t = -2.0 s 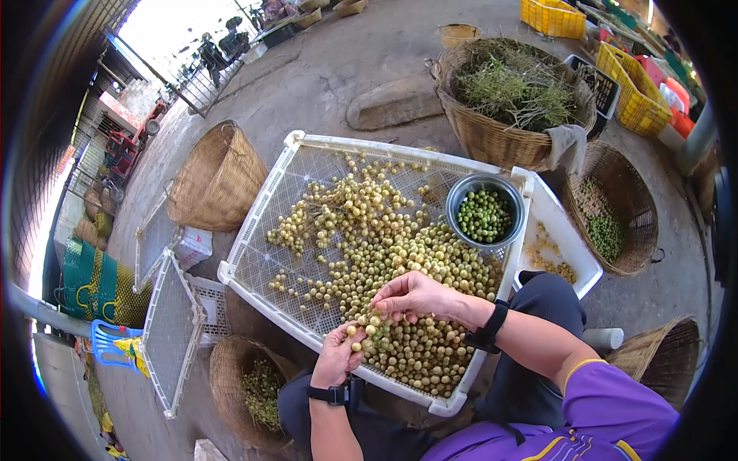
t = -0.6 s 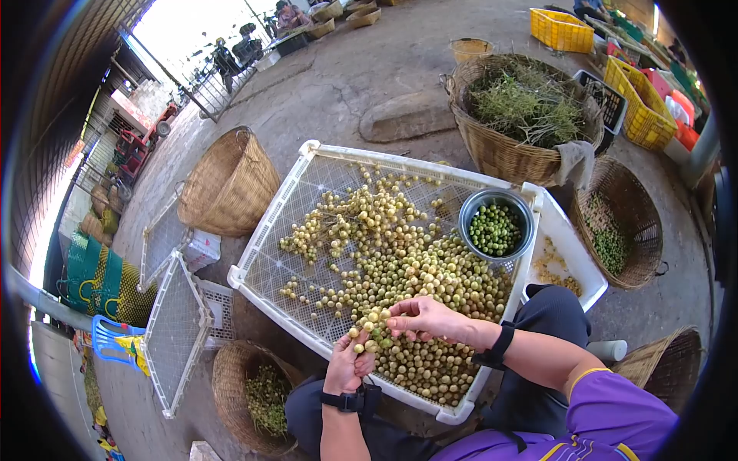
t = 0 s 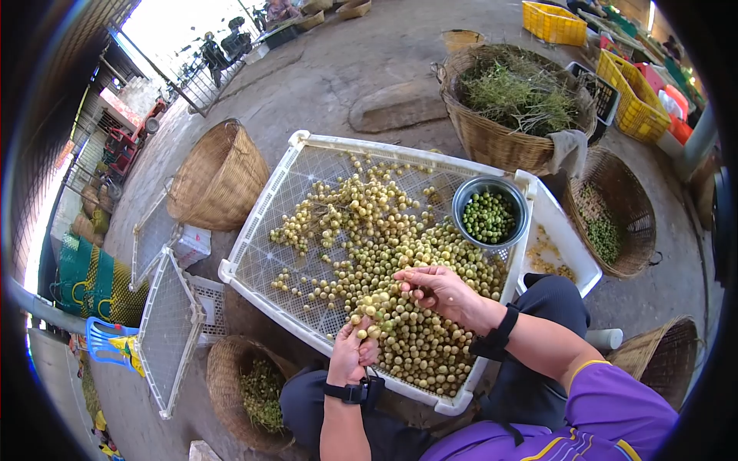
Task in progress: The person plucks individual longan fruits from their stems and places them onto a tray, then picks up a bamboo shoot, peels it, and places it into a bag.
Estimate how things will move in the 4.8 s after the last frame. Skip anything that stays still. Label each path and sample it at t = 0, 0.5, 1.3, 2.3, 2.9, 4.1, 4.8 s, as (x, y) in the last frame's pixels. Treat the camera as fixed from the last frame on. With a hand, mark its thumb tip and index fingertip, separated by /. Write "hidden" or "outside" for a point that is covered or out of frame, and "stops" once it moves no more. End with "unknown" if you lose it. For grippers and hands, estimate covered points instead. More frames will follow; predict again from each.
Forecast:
longan stem with fruit cluster: (372, 316) (375, 316) (370, 318) (355, 301) (314, 312) (358, 338) (382, 338)
left hand: (363, 318)/(369, 327) (368, 319)/(373, 324) (365, 321)/(374, 318) (352, 311)/(356, 302) (313, 321)/(319, 312) (361, 348)/(362, 339) (382, 343)/(380, 331)
right hand: (408, 277)/(398, 283) (385, 320)/(394, 317) (378, 322)/(375, 323) (395, 320)/(389, 315) (477, 214)/(474, 210) (377, 346)/(374, 349) (396, 352)/(397, 351)

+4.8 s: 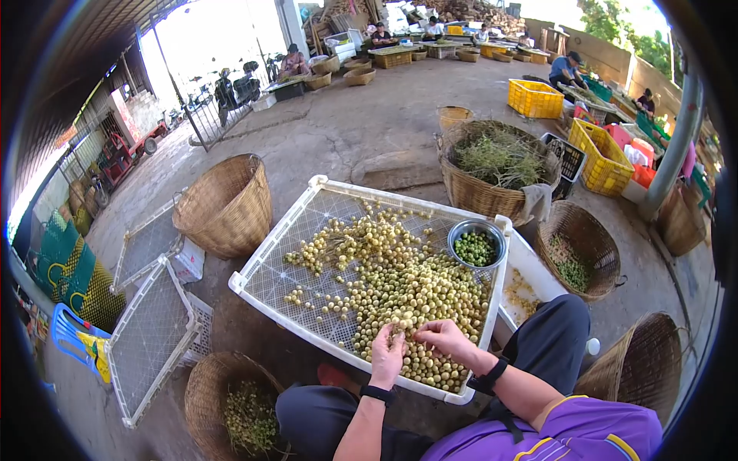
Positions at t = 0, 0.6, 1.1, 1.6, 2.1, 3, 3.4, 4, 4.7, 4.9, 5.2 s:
longan stem with fruit cluster: (402, 327) (406, 341) (396, 334) (399, 342) (390, 336) (402, 339) (404, 343) (397, 341) (330, 344) (326, 361) (310, 362)
left hand: (400, 334)/(398, 324) (406, 347)/(412, 342) (399, 338)/(402, 340) (405, 343)/(406, 342) (395, 335)/(394, 335) (400, 341)/(398, 325) (398, 345)/(400, 330) (398, 342)/(392, 327) (323, 337)/(338, 338) (310, 339)/(324, 351) (309, 348)/(318, 363)
right hand: (417, 333)/(416, 336) (417, 326)/(413, 329) (426, 320)/(414, 322) (410, 332)/(406, 335) (412, 326)/(407, 328) (407, 323)/(406, 341) (408, 332)/(406, 342) (398, 333)/(398, 347) (421, 319)/(411, 316) (404, 310)/(399, 305) (365, 302)/(359, 292)

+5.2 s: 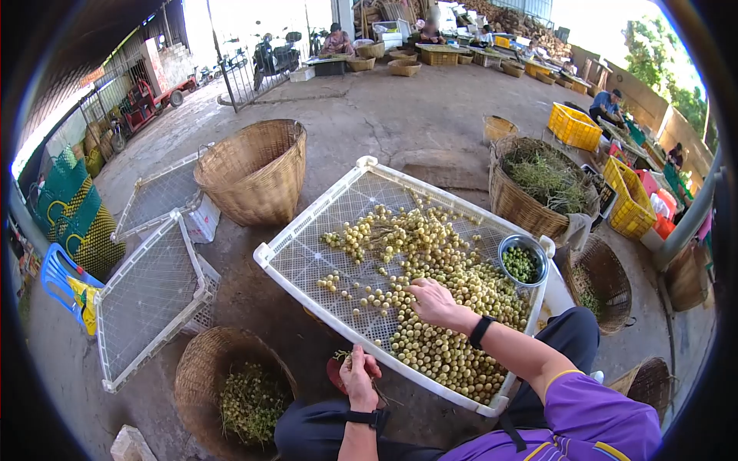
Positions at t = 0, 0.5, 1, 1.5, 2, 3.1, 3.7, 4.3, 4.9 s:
longan stem with fruit cluster: (354, 362) (344, 362) (351, 359) (372, 346) (418, 331) (457, 328) (456, 328) (460, 336) (457, 335)
left hand: (355, 346)/(363, 363) (341, 345)/(354, 363) (349, 345)/(365, 360) (379, 333)/(382, 326) (423, 319)/(430, 311) (463, 320)/(463, 332) (458, 319)/(466, 326) stops
right hand: (417, 301)/(410, 290) (404, 293)/(403, 286) (408, 289)/(407, 290) (440, 279)/(437, 281) (486, 274)/(473, 272) (509, 271)/(497, 272) (498, 278)/(488, 283) (499, 289)/(487, 283) (501, 279)/(492, 278)

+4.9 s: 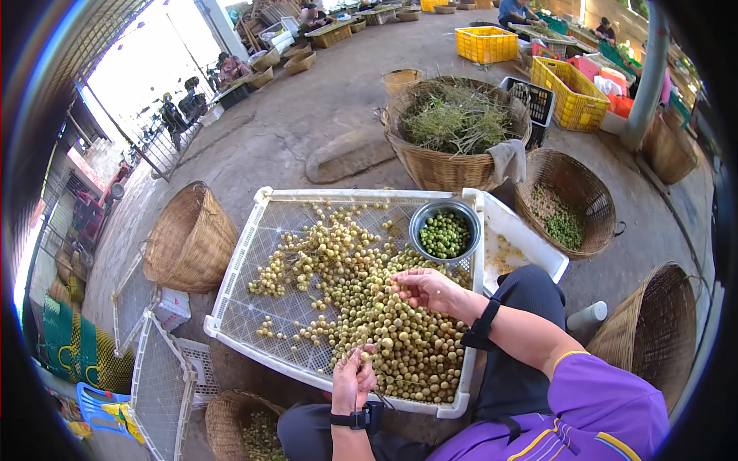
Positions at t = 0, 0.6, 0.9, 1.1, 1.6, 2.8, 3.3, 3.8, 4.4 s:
longan stem with fruit cluster: (360, 363) (363, 362) (356, 363) (355, 363) (359, 363) (357, 363) (372, 359) (378, 354) (387, 369)
left hand: (356, 351)/(372, 349) (358, 351)/(373, 348) (353, 349)/(367, 346) (352, 349)/(366, 347) (354, 349)/(365, 348) (359, 349)/(365, 344) (365, 359)/(382, 362) (371, 362)/(385, 369) (384, 375)/(399, 381)
right hand: (399, 281)/(392, 282) (399, 279)/(392, 283) (435, 239)/(433, 229) (420, 258)/(417, 245) (381, 327)/(376, 331) (371, 350)/(376, 361) (372, 330)/(360, 334) (380, 314)/(373, 325) (372, 346)/(371, 356)

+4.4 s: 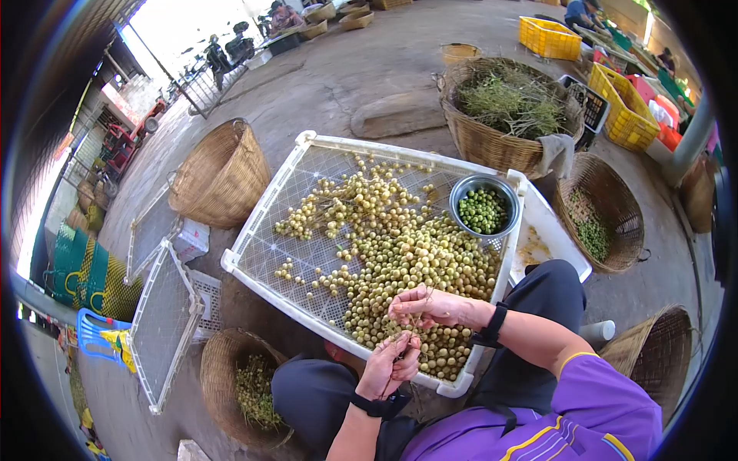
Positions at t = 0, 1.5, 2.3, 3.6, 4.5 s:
longan stem with fruit cluster: (406, 331) (382, 350) (405, 326) (297, 343) (326, 344)
white plastic mesh tray: (375, 251) (375, 251) (375, 251) (375, 251) (360, 247)
left hand: (402, 336)/(415, 346) (395, 340)/(384, 349) (412, 324)/(413, 317) (317, 336)/(317, 348) (344, 334)/(345, 342)
right hand: (395, 304)/(391, 315) (415, 351)/(417, 349) (426, 306)/(419, 307) (479, 250)/(476, 243) (501, 258)/(506, 260)

